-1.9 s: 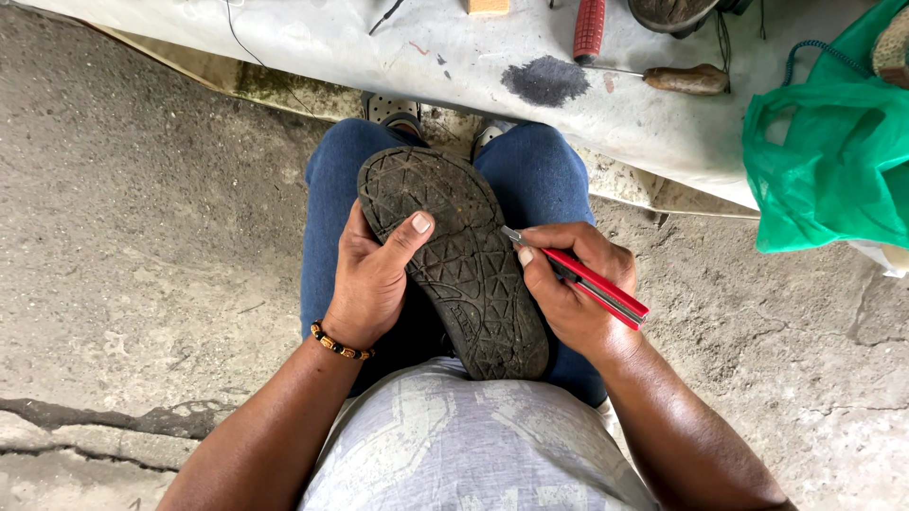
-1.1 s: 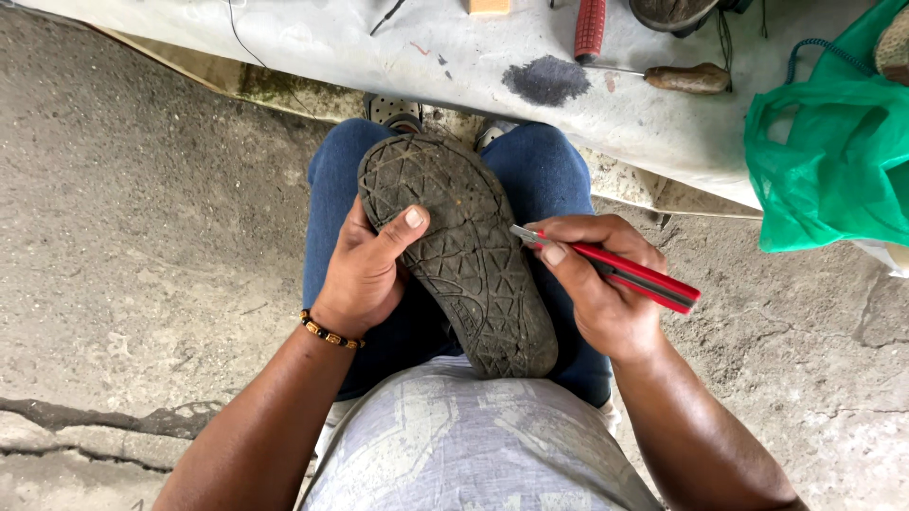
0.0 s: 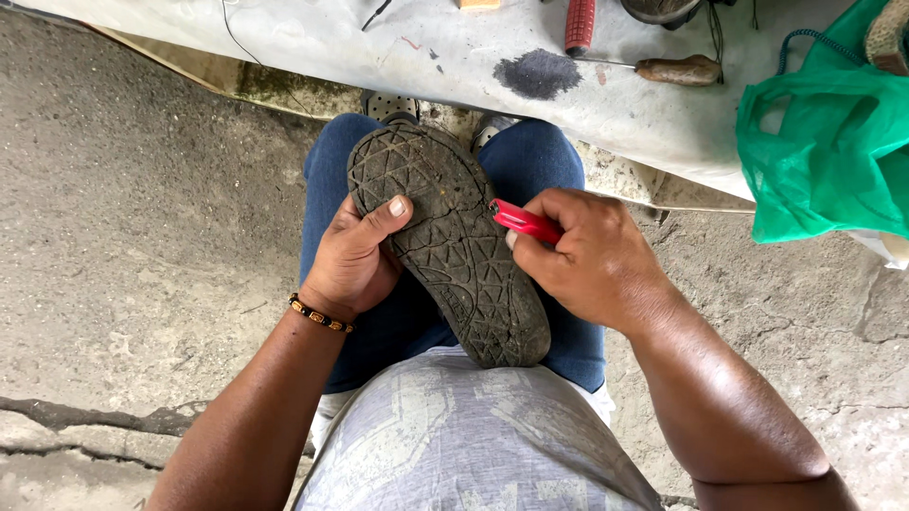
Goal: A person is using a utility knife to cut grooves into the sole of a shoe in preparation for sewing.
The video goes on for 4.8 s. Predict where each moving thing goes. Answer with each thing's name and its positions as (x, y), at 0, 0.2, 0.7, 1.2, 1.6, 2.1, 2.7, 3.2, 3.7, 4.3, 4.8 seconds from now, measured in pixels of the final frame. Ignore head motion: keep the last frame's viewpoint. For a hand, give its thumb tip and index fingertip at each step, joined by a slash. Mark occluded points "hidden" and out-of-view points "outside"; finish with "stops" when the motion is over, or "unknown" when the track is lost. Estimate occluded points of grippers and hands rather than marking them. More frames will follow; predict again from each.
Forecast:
red utility knife: (525, 221) (555, 242) (593, 240) (537, 233) (617, 223) (586, 243) (580, 229) (576, 260) (577, 290) (585, 262) (580, 287)
left hand: (405, 195)/(411, 176) (398, 193)/(405, 173) (381, 216)/(413, 181) (397, 207)/(416, 176) (409, 196)/(416, 171) (421, 189)/(413, 171) (421, 188)/(411, 170) (431, 198)/(419, 184) (427, 197)/(413, 187) (422, 193)/(408, 175) (428, 200)/(414, 186)
right hand: (518, 230)/(523, 234) (532, 272)/(538, 286) (546, 271)/(531, 266) (521, 239)/(522, 249) (583, 195)/(545, 211) (533, 218)/(526, 204) (525, 204)/(523, 192) (531, 232)/(528, 219) (533, 263)/(527, 250) (535, 236)/(532, 220) (533, 259)/(528, 246)

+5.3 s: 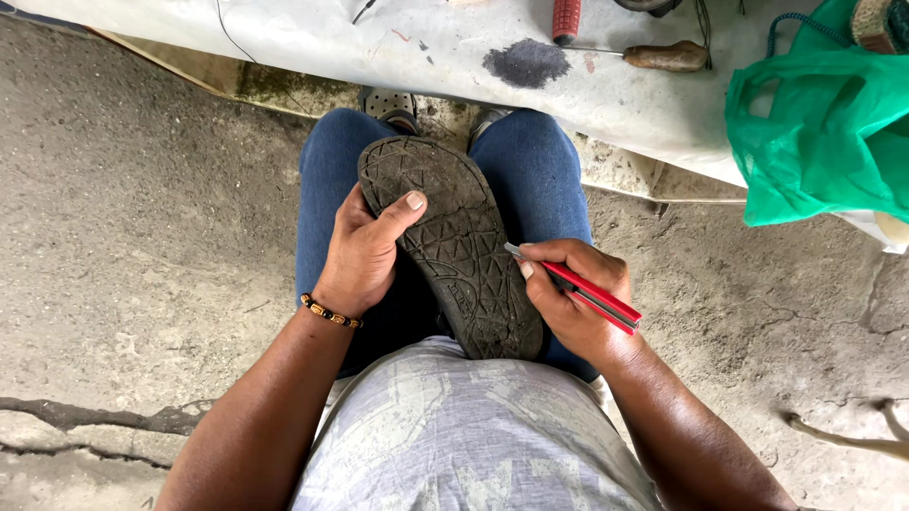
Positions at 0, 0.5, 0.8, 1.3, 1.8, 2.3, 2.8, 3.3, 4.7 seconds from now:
dark sandal with worn patterned sole: (457, 247) (459, 246) (457, 245) (452, 231) (442, 241) (499, 186) (463, 156) stops
red utility knife: (574, 285) (584, 297) (590, 319) (609, 258) (623, 174) (566, 46) (528, 179) (516, 173) (545, 177)
left hand: (425, 191)/(414, 179) (429, 189)/(417, 177) (423, 185)/(412, 172) (408, 166)/(402, 161) (225, 184)/(395, 146) (449, 183)/(464, 160) (425, 163)/(430, 131) (426, 168)/(431, 137) (433, 154)/(436, 137)
right hand: (531, 259)/(525, 246) (541, 270)/(534, 257) (545, 291)/(539, 280) (547, 235)/(540, 223) (568, 141)/(567, 129) (478, 18)/outside (473, 164)/(476, 143) (465, 156)/(466, 140) (500, 156)/(503, 145)

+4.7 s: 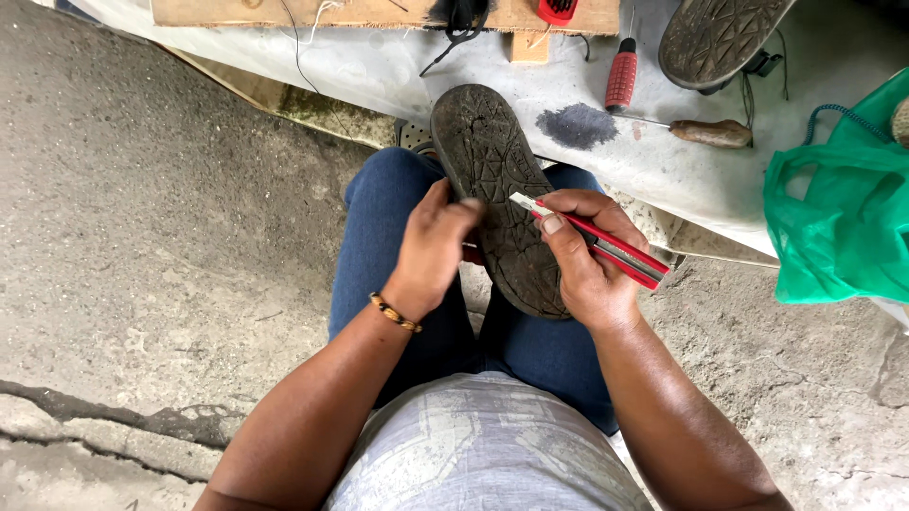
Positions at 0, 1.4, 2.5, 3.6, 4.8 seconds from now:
red utility knife: (591, 237) (559, 239) (596, 261) (565, 273) (566, 260)
left hand: (477, 198)/(478, 180) (466, 194)/(478, 210) (448, 181)/(476, 190) (468, 188)/(475, 203) (468, 190)/(477, 199)
right hand: (549, 213)/(552, 202) (511, 218)/(518, 201) (556, 237)/(557, 225) (520, 251)/(521, 239) (521, 236)/(523, 222)

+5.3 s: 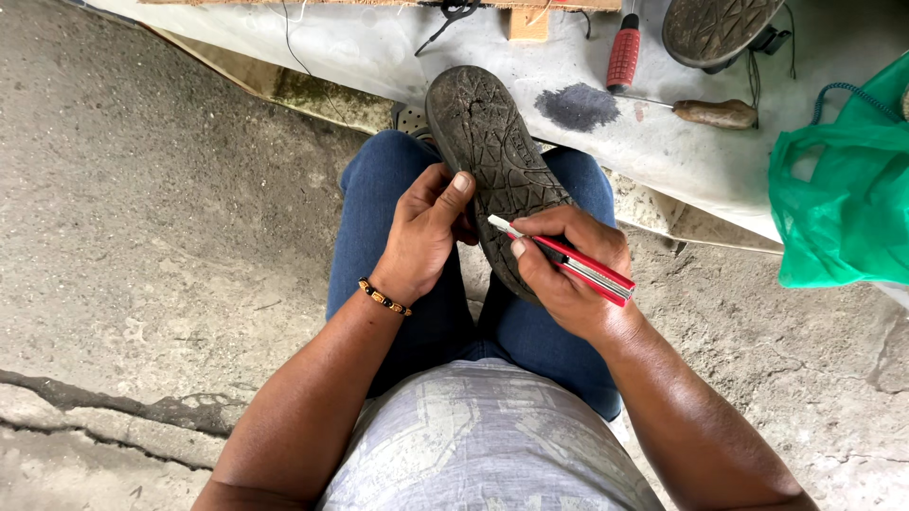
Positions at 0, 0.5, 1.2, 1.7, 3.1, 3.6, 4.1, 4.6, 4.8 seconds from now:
red utility knife: (562, 257) (574, 274) (573, 255) (572, 272) (560, 249) (596, 255) (561, 263) (552, 287) (608, 245)
right hand: (518, 237)/(520, 223) (523, 255)/(527, 243) (528, 237)/(530, 222) (523, 251)/(524, 241) (515, 226)/(515, 209) (551, 230)/(552, 217) (514, 229)/(518, 218) (512, 252)/(510, 244) (570, 218)/(564, 204)

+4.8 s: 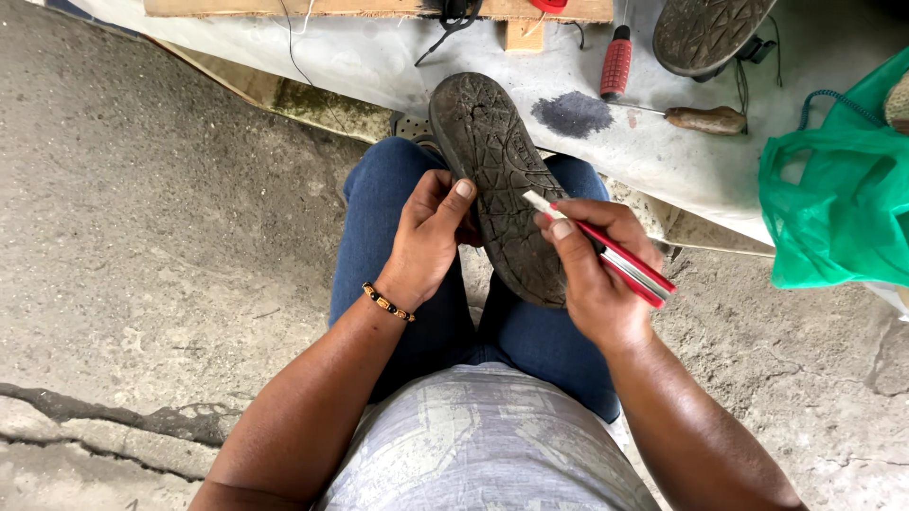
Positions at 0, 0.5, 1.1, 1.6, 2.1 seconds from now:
dark sandal with worn patterned sole: (506, 189) (503, 191) (502, 192) (483, 271) (477, 255)
red utility knife: (601, 247) (584, 252) (597, 240) (662, 247) (632, 258)
left hand: (466, 185)/(470, 198) (453, 172)/(477, 195) (491, 187)/(478, 168) (497, 247)/(510, 230) (436, 289)/(472, 222)
right hand: (564, 222)/(558, 209) (541, 230)/(546, 214) (552, 227)/(546, 211) (632, 232)/(603, 213) (608, 235)/(594, 218)

